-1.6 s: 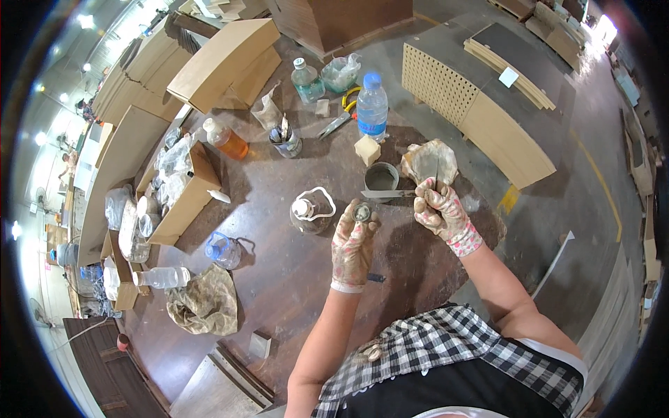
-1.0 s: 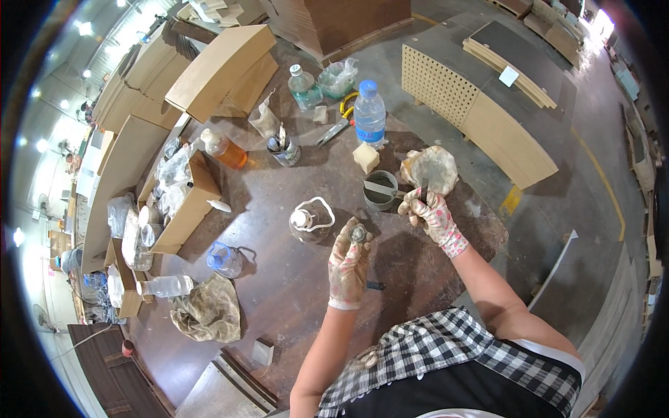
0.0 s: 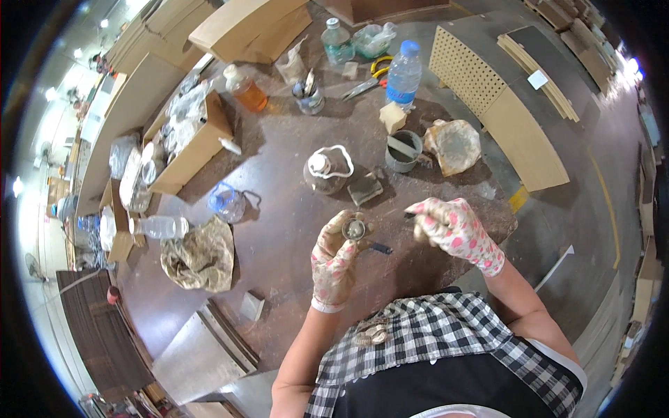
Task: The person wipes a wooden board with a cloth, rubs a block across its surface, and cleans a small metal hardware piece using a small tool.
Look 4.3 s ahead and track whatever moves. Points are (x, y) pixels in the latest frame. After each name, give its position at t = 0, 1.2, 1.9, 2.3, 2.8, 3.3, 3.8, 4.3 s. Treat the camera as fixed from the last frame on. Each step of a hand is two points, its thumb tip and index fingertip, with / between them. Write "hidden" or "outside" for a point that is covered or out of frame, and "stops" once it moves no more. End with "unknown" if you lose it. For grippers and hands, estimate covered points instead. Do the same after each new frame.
small round cap of grey putty: (355, 228) (332, 292) (326, 281) (324, 278) (321, 275) (319, 279) hidden hidden
putty-tipped dark scraper blade: (411, 214) (332, 287) (338, 279) (330, 271) (337, 279) (334, 281) (360, 248) (351, 247)
left hand: (355, 243)/(345, 212) (330, 308)/(322, 273) (330, 295)/(315, 267) (323, 291)/(315, 262) (316, 287)/(309, 259) (314, 295)/(304, 265) (360, 260)/(364, 244) (257, 323)/(248, 317)
right hand: (422, 218)/(412, 207) (374, 288)/(338, 282) (354, 281)/(340, 272) (357, 274)/(336, 264) (384, 288)/(345, 284) (349, 279)/(345, 282) (376, 246)/(370, 250) (363, 245)/(359, 249)

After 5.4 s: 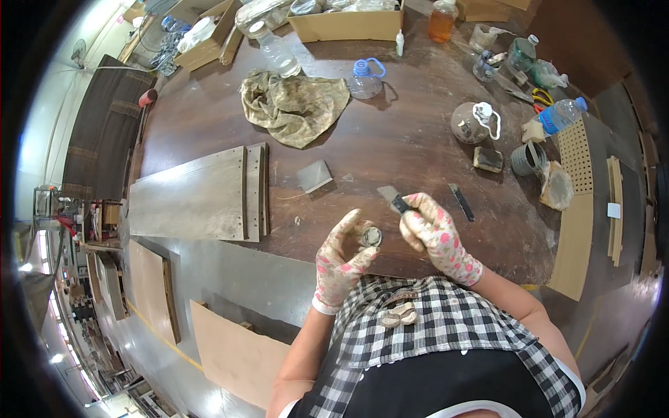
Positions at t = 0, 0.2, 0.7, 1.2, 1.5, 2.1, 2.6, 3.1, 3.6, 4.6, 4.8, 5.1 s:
small round cap of grey putty: (371, 236) (353, 239) (275, 227) (286, 215) (301, 210) (311, 184) (376, 132) (310, 181) (303, 206) stops
putty-tipped dark scraper blade: (396, 200) (360, 209) (287, 225) (290, 215) (305, 205) (291, 190) (243, 213) (340, 167) (315, 197) (313, 196) (317, 199) (322, 201)
left hand: (376, 251)/(357, 213) (358, 254)/(336, 214) (265, 242)/(276, 209) (269, 222)/(290, 194) (282, 210)/(305, 190) (300, 181)/(311, 164) (361, 123)/(369, 115) (296, 185)/(315, 161) (281, 211)/(309, 187) (282, 211)/(311, 190) (286, 211)/(312, 190) (299, 215)/(311, 189)
right hand: (407, 215)/(396, 208) (368, 225)/(357, 215) (308, 228)/(292, 215) (321, 228)/(299, 210) (329, 217)/(312, 205) (303, 197)/(289, 181) (256, 220)/(239, 205) (368, 177)/(351, 158) (336, 202)/(317, 186) (349, 202)/(321, 188) (352, 205)/(327, 189) (339, 203)/(331, 193)

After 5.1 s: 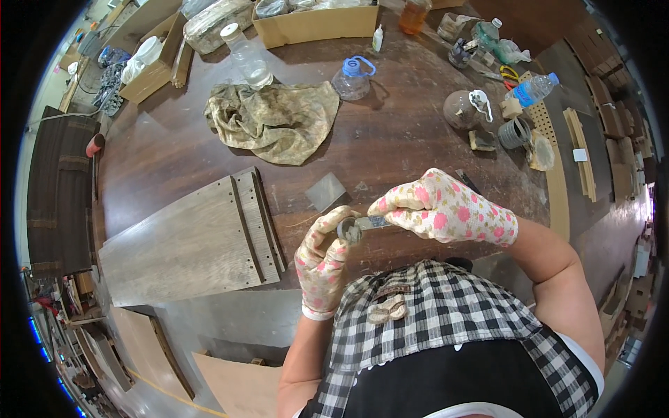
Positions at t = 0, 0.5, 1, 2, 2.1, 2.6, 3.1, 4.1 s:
putty-tipped dark scraper blade: (370, 222) (364, 228) (356, 220) (364, 216) (365, 215) (359, 222) (353, 229) (362, 228)
left hand: (349, 244)/(342, 211) (345, 238)/(325, 210) (334, 238)/(334, 206) (337, 240)/(334, 207) (340, 241)/(336, 207) (335, 238)/(334, 205) (331, 239)/(331, 207) (330, 245)/(344, 217)
right hand: (392, 221)/(377, 211) (386, 221)/(374, 230) (406, 231)/(368, 214) (392, 221)/(371, 207) (388, 220)/(369, 206) (392, 225)/(369, 212) (392, 230)/(365, 224) (403, 226)/(372, 217)

